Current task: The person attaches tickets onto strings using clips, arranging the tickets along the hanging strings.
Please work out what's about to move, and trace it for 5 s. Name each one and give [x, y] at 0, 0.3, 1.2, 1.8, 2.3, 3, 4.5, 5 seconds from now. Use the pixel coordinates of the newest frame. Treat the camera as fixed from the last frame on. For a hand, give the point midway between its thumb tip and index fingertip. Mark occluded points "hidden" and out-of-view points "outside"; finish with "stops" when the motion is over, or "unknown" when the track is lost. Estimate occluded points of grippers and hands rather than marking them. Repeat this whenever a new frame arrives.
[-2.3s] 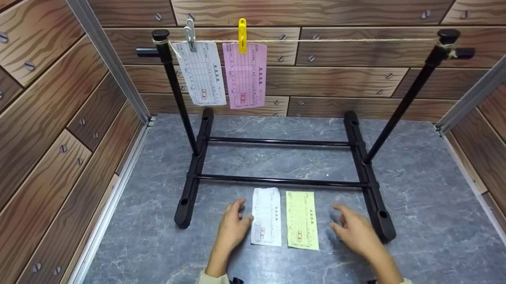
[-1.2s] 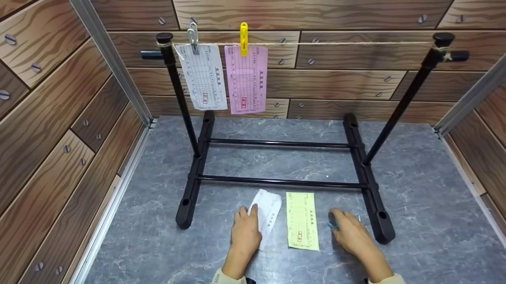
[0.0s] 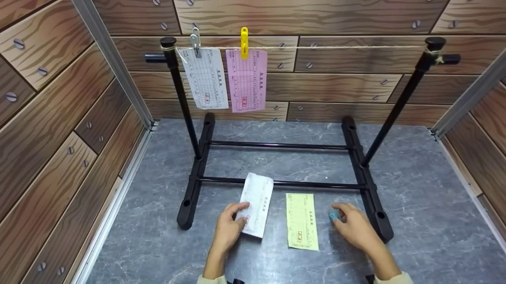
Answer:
white paper ticket: [256, 205] [257, 198] [274, 164] [275, 145] [280, 125] [290, 100] [296, 82] [296, 81]
light blue clip: [334, 216] [335, 214] [335, 186] [334, 173] [332, 154] [335, 109] [299, 41] [296, 45]
left hand: [254, 213] [256, 206] [271, 172] [275, 150] [277, 133] [283, 105] [290, 88] [292, 86]
right hand: [338, 214] [338, 210] [342, 187] [341, 175] [339, 157] [340, 116] [303, 34] [301, 39]

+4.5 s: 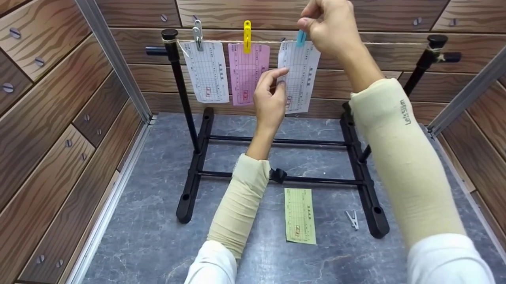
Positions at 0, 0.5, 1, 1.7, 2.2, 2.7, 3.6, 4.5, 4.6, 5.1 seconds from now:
left hand: [292, 83] [293, 82] [293, 82] [294, 83] [292, 93] [282, 110] [280, 163] [292, 205] [293, 207] [295, 213]
right hand: [306, 29] [304, 34] [305, 35] [304, 35] [324, 23] [354, 67] [367, 162] [348, 206] [347, 209] [349, 215]

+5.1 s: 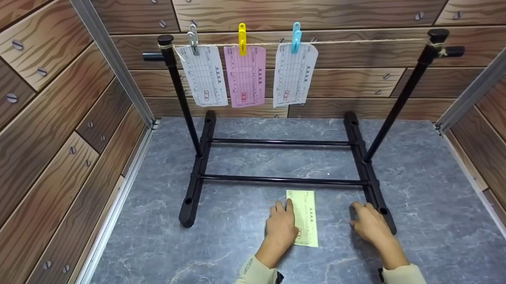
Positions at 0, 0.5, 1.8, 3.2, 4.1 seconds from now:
light green paper ticket: [302, 218] [294, 217] [291, 221] [310, 170] [333, 128]
gray clip: hidden [352, 215] [344, 216] [349, 185] [362, 152]
left hand: [298, 215] [294, 218] [289, 217] [309, 167] [326, 130]
right hand: [355, 216] [354, 219] [348, 219] [350, 188] [363, 157]

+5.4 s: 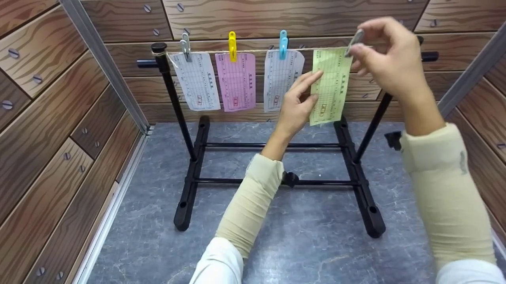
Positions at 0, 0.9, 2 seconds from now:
gray clip: [354, 43] [338, 40] hidden
right hand: [357, 49] [347, 36] unknown

